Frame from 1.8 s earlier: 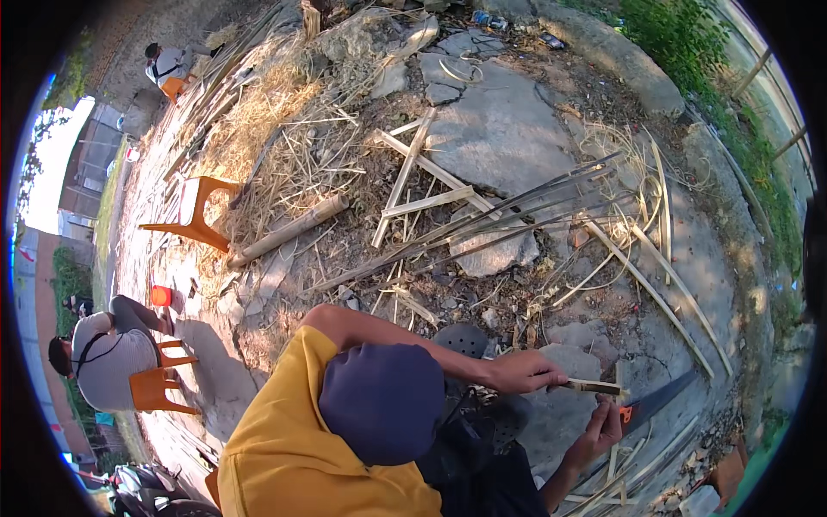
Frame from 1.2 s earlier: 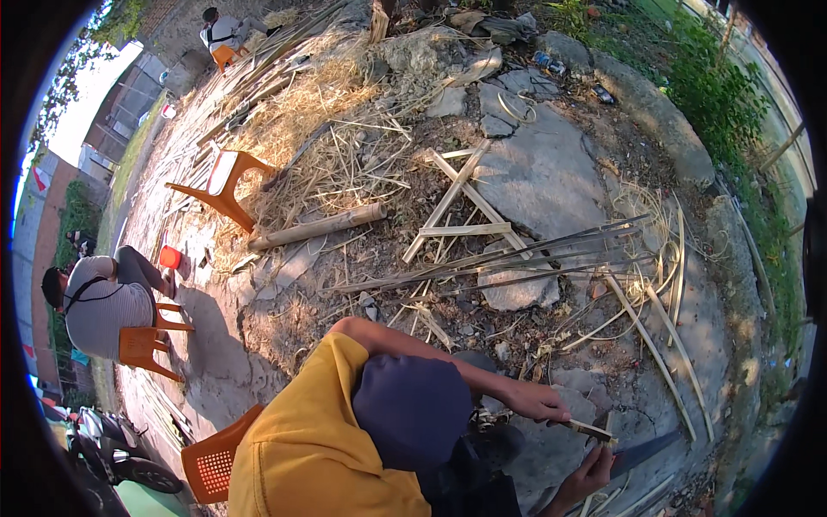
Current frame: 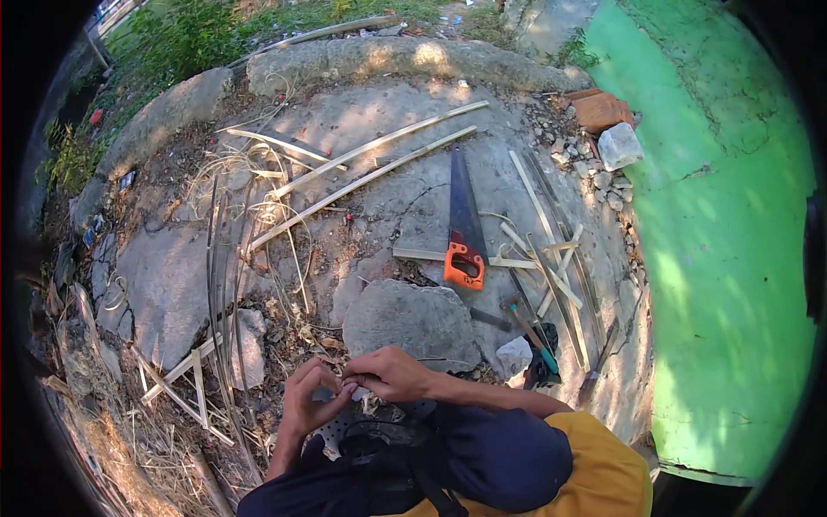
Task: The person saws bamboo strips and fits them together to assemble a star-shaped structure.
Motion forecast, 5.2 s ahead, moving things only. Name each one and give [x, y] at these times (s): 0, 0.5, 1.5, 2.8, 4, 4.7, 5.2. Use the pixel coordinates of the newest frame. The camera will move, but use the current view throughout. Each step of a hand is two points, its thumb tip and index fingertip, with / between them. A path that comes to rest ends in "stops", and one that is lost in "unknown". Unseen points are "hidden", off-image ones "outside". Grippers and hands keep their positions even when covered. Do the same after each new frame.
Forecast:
short bamboo strip: [346, 384] [325, 378] [305, 384] [240, 361] [251, 371] [243, 376] [243, 361]
crossed bamboo strip frame: [553, 271] [553, 271] [553, 271] [553, 271] [551, 259] [559, 249] [602, 191]
thin bamboo stick: [523, 297] [523, 297] [523, 297] [527, 306] [536, 309] stops
left hand: [352, 384]/[332, 387] [339, 388]/[326, 373] [302, 376]/[296, 376] [254, 356]/[253, 363] [265, 366]/[261, 370] [260, 367]/[256, 370] [257, 358]/[252, 360]
right hand: [353, 378]/[347, 372] [344, 380]/[335, 371] [336, 397]/[339, 391] [521, 334]/[533, 325] [570, 293]/[572, 286] [570, 284]/[575, 278] [629, 235]/[630, 227]

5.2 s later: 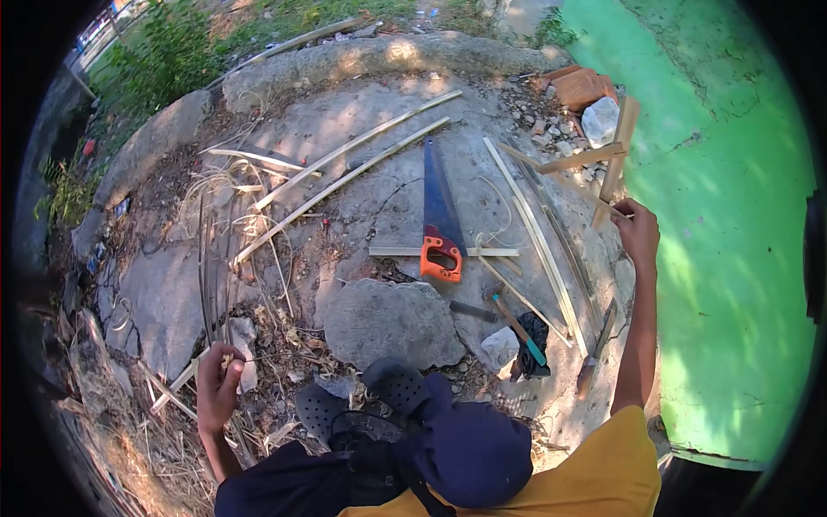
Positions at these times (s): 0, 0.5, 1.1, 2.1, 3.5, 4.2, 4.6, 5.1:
short bamboo strip: [227, 361] [258, 324] [273, 321] [293, 330] [288, 359] [293, 341] [272, 339] [245, 319]
crossed bamboo strip frame: [581, 168] [370, 258] [349, 295] [361, 284] stops
machete: [600, 344] [600, 344] [600, 344] [600, 344] [616, 335] [644, 296] [487, 221] [257, 268]
left hand: [239, 357]/[236, 359] [258, 321]/[262, 319] [295, 323]/[282, 313] [295, 347]/[301, 350] [279, 341]/[302, 348] [282, 337]/[295, 348] [264, 347]/[279, 340] [249, 322]/[247, 314]
right hand: [615, 213]/[616, 204] [380, 291]/[382, 286] [357, 318]/[361, 291] [326, 321]/[321, 318] [577, 359]/[591, 365] [609, 322]/[609, 330] [486, 295]/[487, 291] [332, 373]/[331, 354]

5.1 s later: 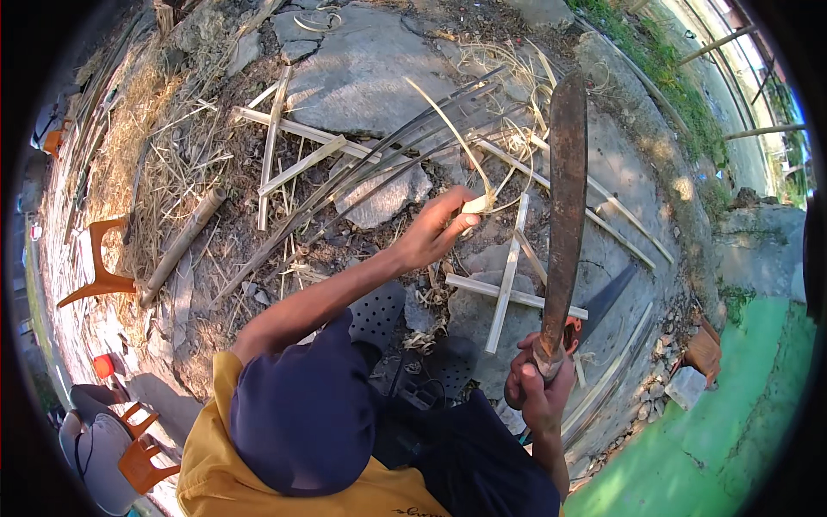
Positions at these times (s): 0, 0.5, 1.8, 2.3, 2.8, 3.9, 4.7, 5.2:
short bamboo strip: [473, 207] [457, 212] [504, 247] [468, 266] [481, 273] [477, 269] stops
machete: [565, 220] [453, 214] [599, 373] [572, 347] [560, 318] stops
left hand: [478, 216]/[476, 205] [461, 216]/[462, 214] [537, 267]/[530, 248] [500, 288]/[495, 270] [500, 282]/[505, 275] [504, 280]/[498, 264] [502, 282]/[475, 264] [502, 280]/[478, 261]
right hand: [524, 360]/[526, 340] [491, 350]/[501, 334] [531, 407]/[531, 407] [499, 384]/[501, 380] [491, 356]/[490, 353] [497, 350]/[490, 351] stops

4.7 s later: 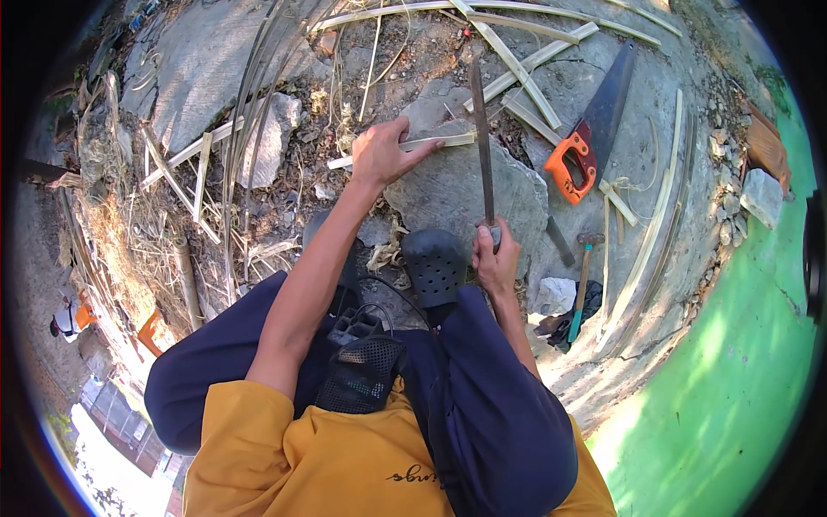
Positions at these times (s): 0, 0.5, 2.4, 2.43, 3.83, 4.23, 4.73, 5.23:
short bamboo strip: [401, 150] [397, 148] [394, 144] [394, 144] [387, 144] [393, 165] [398, 165] [413, 170]
left hand: [439, 142]/[397, 141] [438, 140]/[398, 136] [437, 133]/[386, 136] [438, 133]/[387, 136] [444, 145]/[402, 141] [453, 146]/[410, 158] [451, 145]/[415, 155] [433, 157]/[393, 177]
right hand: [479, 222]/[478, 223] [480, 223]/[478, 226] [487, 222]/[483, 231] [487, 221]/[482, 230] [482, 237]/[487, 237] [472, 227]/[476, 227] stops

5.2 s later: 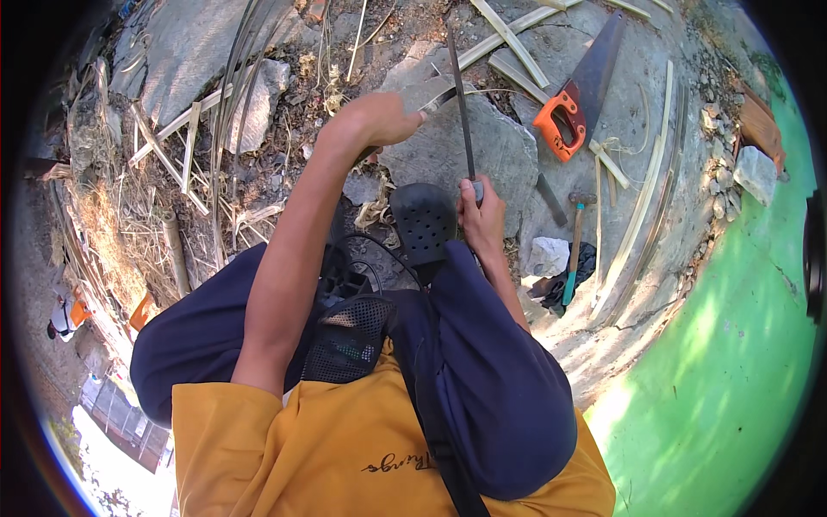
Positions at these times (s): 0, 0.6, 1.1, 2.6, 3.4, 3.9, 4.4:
short bamboo strip: [403, 125] [397, 132] [389, 134] [385, 126] [389, 68] [468, 101] [482, 77]
machete: [463, 110] [458, 98] [450, 97] [451, 94] [535, 134] [608, 279] [598, 282]
left hand: [423, 111]/[383, 133] [423, 105]/[396, 135] [429, 106]/[390, 145] [414, 104]/[385, 134] [395, 74]/[378, 93] [453, 98]/[438, 90] [478, 95]/[479, 91]
right hand: [463, 177]/[463, 183] [461, 163]/[468, 167] [467, 164]/[477, 165] [468, 162]/[480, 167] [516, 195]/[523, 201] [577, 289]/[575, 300] [594, 238]/[602, 235]

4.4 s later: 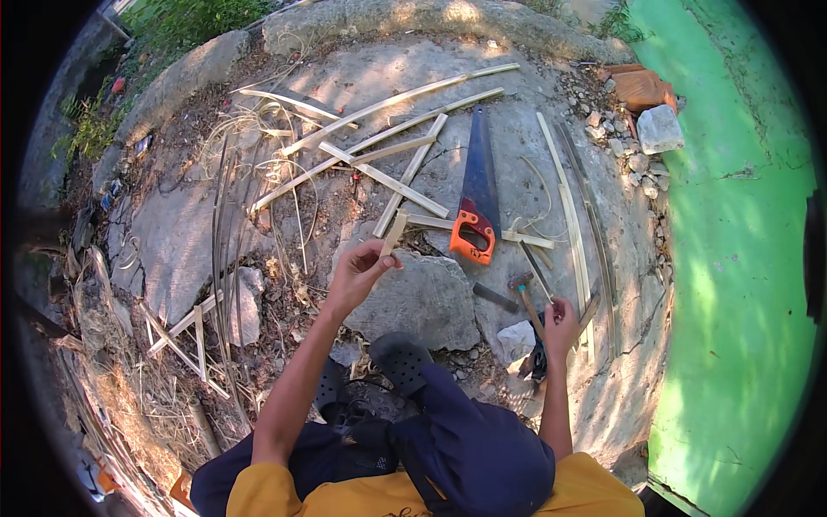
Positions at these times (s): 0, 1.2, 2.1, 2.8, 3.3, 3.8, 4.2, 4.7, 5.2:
short bamboo strip: [390, 240] [458, 238] [507, 214] [436, 279] [449, 272] [468, 272] [468, 272] [443, 278] [444, 282]
crossed bamboo strip frame: [392, 171] [394, 174] [348, 116] [331, 254] [322, 257] [340, 265] [359, 249] [363, 250] [393, 240]
left hand: [393, 256]/[393, 251] [391, 221]/[378, 214] [339, 72]/[331, 78] [386, 210]/[374, 211] [403, 221]/[392, 216] [409, 270]/[405, 265] [409, 302]/[407, 300] [372, 272]/[345, 253] [390, 275]/[384, 234]
right hand: [548, 303]/[554, 296] [458, 262]/[450, 262] [506, 243]/[496, 237] [443, 301]/[447, 296] [451, 299]/[455, 296] [470, 293]/[476, 287] [472, 295]/[477, 291] [449, 302]/[456, 298] [449, 309]/[455, 304]

